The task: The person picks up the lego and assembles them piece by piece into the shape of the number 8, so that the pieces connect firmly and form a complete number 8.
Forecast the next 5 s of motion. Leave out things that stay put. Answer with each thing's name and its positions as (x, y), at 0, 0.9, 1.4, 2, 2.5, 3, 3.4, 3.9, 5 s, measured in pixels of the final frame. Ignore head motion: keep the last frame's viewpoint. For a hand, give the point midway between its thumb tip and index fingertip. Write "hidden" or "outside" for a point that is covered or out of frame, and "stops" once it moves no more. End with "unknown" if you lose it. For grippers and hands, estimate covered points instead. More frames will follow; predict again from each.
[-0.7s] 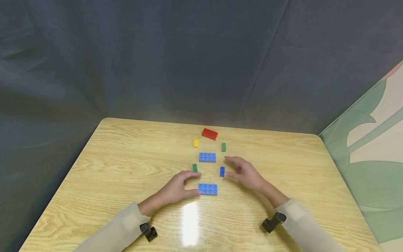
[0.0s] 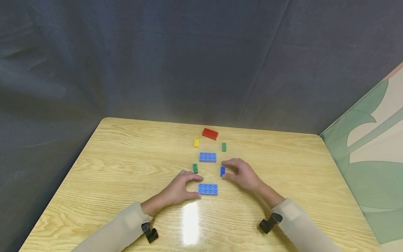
small dark blue lego brick: (223, 171) (223, 169) (224, 170) (224, 172) (222, 178) (218, 185) (217, 187) stops
right hand: (226, 170) (226, 170) (227, 170) (228, 173) (225, 179) (221, 185) (220, 187) stops

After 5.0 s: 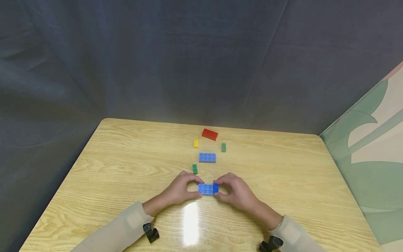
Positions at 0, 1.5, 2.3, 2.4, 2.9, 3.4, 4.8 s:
left hand: (207, 189) (206, 181) (200, 165) (201, 165) stops

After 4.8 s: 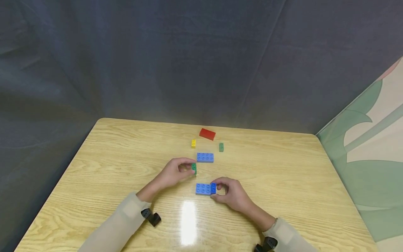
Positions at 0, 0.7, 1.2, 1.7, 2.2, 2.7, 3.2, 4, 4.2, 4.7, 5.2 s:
small green lego brick: (194, 167) (198, 177) (198, 184) stops
left hand: (200, 168) (204, 178) (206, 184) (206, 187) (205, 188) (205, 188) (205, 188) (206, 187) (206, 185) (205, 169) (204, 155)

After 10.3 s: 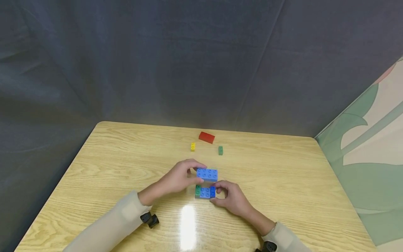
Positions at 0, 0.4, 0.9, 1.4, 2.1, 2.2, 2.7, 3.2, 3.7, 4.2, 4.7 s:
large light blue lego brick: (207, 175) (207, 181) (207, 187) stops
left hand: (209, 174) (210, 181) (209, 187) (209, 189) stops

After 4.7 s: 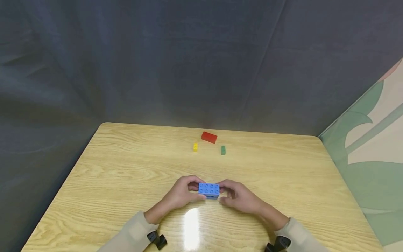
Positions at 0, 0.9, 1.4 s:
right hand: (221, 193) (237, 157) (236, 149)

